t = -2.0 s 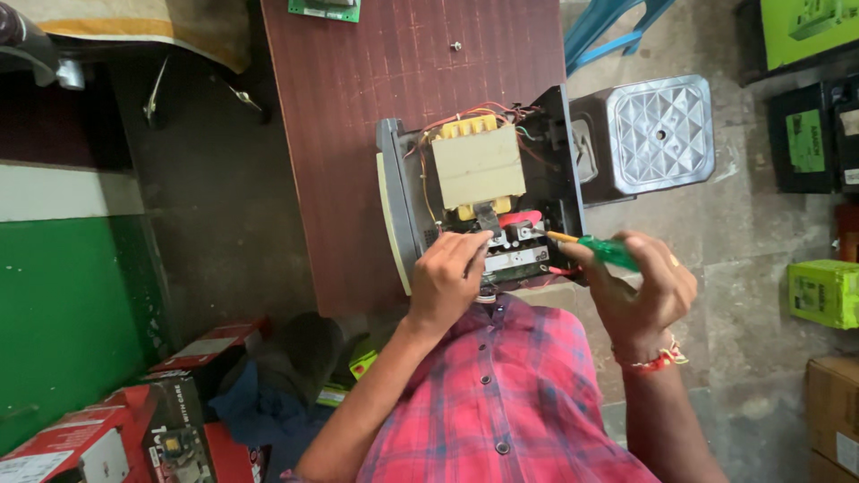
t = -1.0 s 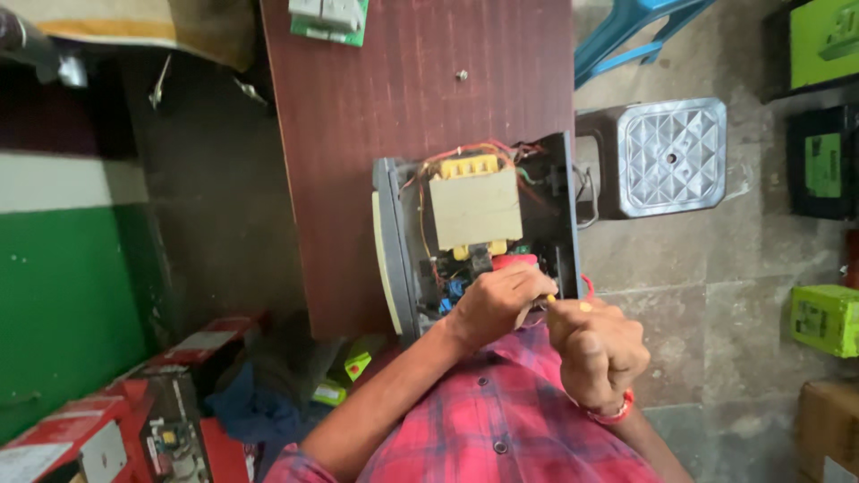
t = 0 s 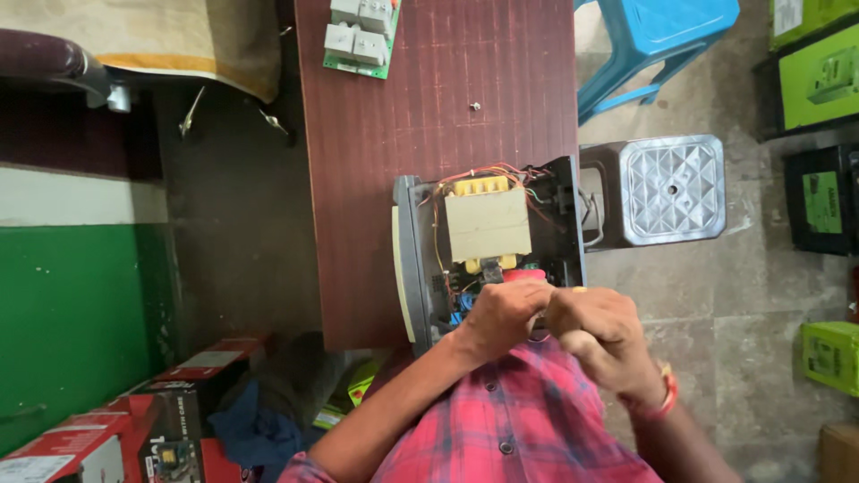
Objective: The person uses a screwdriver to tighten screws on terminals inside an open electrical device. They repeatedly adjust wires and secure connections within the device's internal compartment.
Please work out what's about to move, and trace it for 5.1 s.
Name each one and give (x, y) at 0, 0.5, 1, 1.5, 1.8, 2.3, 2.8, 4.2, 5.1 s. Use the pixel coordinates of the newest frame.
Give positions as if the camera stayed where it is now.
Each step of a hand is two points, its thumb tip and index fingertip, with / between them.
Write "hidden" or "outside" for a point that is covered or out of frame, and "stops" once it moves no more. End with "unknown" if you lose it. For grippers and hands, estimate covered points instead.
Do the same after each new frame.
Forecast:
screwdriver with green handle and yellow shaft sleeve: (572, 307) (583, 311) (594, 302) (598, 308) (594, 313) (588, 309) (620, 316) (614, 313) (705, 349)
left hand: (546, 306)/(561, 296) (565, 319)/(573, 302) (556, 309)/(580, 287) (553, 307)/(566, 290) (548, 299)/(553, 287) (549, 297)/(555, 288) (541, 287)/(559, 277) (545, 291)/(548, 289) (556, 298)/(547, 297)
right hand: (559, 334)/(571, 340) (590, 327)/(596, 323) (566, 307)/(590, 277) (562, 304)/(574, 287) (562, 306)/(562, 288) (559, 307)/(560, 291) (572, 306)/(580, 289) (561, 306)/(569, 293) (635, 318)/(645, 312)

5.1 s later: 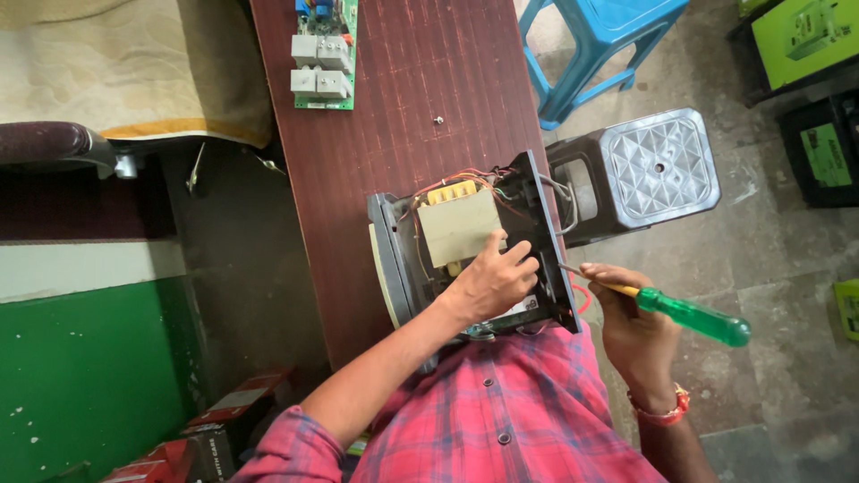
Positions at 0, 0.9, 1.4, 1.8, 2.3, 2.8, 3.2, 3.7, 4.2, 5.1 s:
screwdriver with green handle and yellow shaft sleeve: (660, 302) (663, 307) (665, 306) (663, 307) (662, 307) (662, 306) (660, 300) (646, 289) (643, 290) (656, 302)

